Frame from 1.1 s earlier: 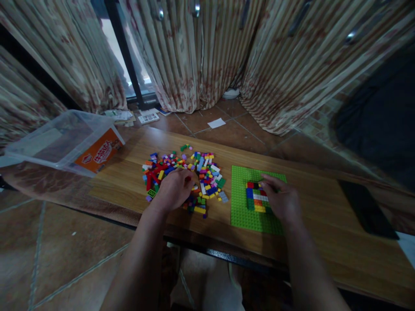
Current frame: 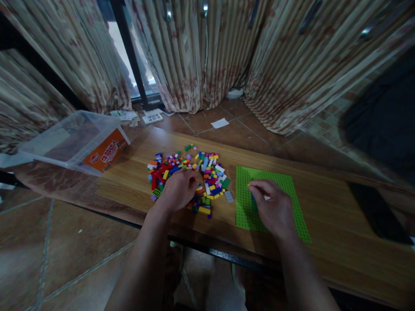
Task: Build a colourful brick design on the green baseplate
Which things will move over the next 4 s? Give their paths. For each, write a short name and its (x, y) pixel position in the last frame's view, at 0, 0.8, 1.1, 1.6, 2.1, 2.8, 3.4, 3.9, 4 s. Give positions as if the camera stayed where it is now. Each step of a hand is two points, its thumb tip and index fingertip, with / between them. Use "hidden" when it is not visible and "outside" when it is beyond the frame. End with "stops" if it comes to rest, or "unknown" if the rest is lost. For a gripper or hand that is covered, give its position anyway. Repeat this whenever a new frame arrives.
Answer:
small yellow brick: (249, 185) (266, 186) (266, 186) (266, 186) (266, 187) (266, 187) hidden hidden hidden
small yellow brick: (223, 191) (223, 191) (223, 191) (223, 191) (223, 191) (223, 192) (243, 184) (266, 186) (265, 187)
right hand: (252, 187)/(247, 187) (271, 185)/(264, 185) (272, 186)/(265, 186) (270, 186)/(264, 186) (274, 184)/(269, 181) (226, 194)/(219, 191) (246, 186)/(241, 185) (269, 189)/(264, 189) (269, 188)/(263, 188)

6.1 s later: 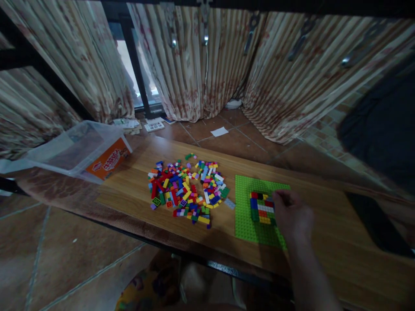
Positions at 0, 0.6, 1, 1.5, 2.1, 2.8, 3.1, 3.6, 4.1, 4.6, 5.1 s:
right hand: (275, 194)/(273, 195) (272, 197)/(270, 198) (270, 197)/(267, 200) (271, 198)/(267, 201) (280, 205)/(275, 209) (269, 199)/(267, 195) (268, 199)/(266, 195) (267, 199)/(266, 195) (267, 198)/(265, 196) (288, 194)/(282, 193) (224, 203)/(220, 204)

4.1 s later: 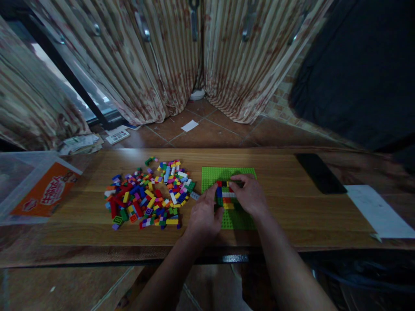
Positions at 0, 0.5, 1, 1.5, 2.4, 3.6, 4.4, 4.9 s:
left hand: (220, 209)/(217, 185) (183, 188)/(186, 177) (172, 187)/(172, 175) (170, 187)/(172, 178) (215, 208)/(217, 196) stops
right hand: (231, 181)/(230, 179) (243, 173)/(240, 173) (190, 200)/(188, 201) (189, 199)/(186, 199) (233, 185)/(233, 187) (233, 183)/(232, 181) (231, 183)/(231, 180) (238, 177)/(238, 176)

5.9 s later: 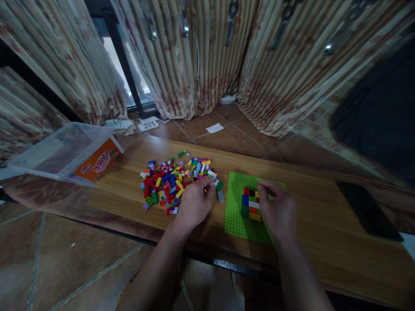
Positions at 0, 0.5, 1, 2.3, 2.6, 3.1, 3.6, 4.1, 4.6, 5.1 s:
left hand: (213, 188)/(217, 183) (203, 185)/(206, 181) (206, 190)/(210, 189) (205, 183)/(209, 179) (208, 185)/(211, 180) (205, 187)/(212, 180) (215, 194)/(222, 182) (209, 184)/(214, 176) (196, 189)/(205, 183) (207, 198)/(206, 195)
right hand: (260, 186)/(256, 184) (221, 202)/(217, 190) (216, 206)/(211, 196) (220, 206)/(214, 198) (223, 206)/(216, 196) (220, 205)/(216, 196) (224, 198)/(218, 193) (226, 198)/(221, 197) (226, 198)/(221, 194) (224, 198)/(218, 195)

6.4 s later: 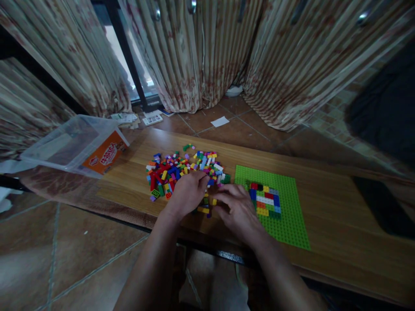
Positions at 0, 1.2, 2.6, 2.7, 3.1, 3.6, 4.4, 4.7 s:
small lime green brick: hidden hidden hidden (206, 198) (223, 183) (232, 184) (280, 181) (272, 188)
left hand: (207, 177)/(209, 187) (203, 177)/(206, 170) (203, 178)/(207, 171) (203, 178)/(207, 171) (227, 188)/(230, 188) (233, 183)/(235, 192) (235, 187)/(237, 186) (233, 188)/(235, 187)
right hand: (217, 205)/(211, 199) (210, 203)/(203, 202) (207, 203)/(203, 203) (209, 200)/(205, 200) (223, 192)/(220, 189) (231, 191)/(229, 187) (281, 184)/(279, 181) (275, 189)/(273, 188)

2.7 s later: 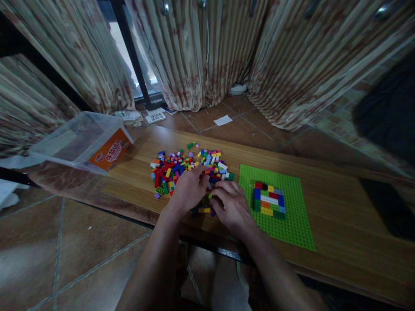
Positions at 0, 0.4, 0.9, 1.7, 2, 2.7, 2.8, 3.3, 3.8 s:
small lime green brick: (210, 196) (227, 182) (237, 183) (286, 181) (276, 187) (274, 189) (274, 189) hidden hidden
left hand: (207, 176)/(211, 169) (231, 186)/(234, 187) (238, 182)/(239, 190) (239, 185)/(241, 185) (238, 186)/(239, 185) (235, 187)/(237, 185) (234, 186)/(236, 184) (216, 172)/(219, 171) (205, 167)/(206, 165)
right hand: (212, 198)/(209, 199) (227, 191)/(224, 187) (235, 190)/(233, 186) (286, 184)/(284, 181) (280, 188)/(277, 187) (275, 189)/(272, 188) (274, 189)/(272, 188) (283, 184)/(280, 181) (208, 210)/(208, 202)

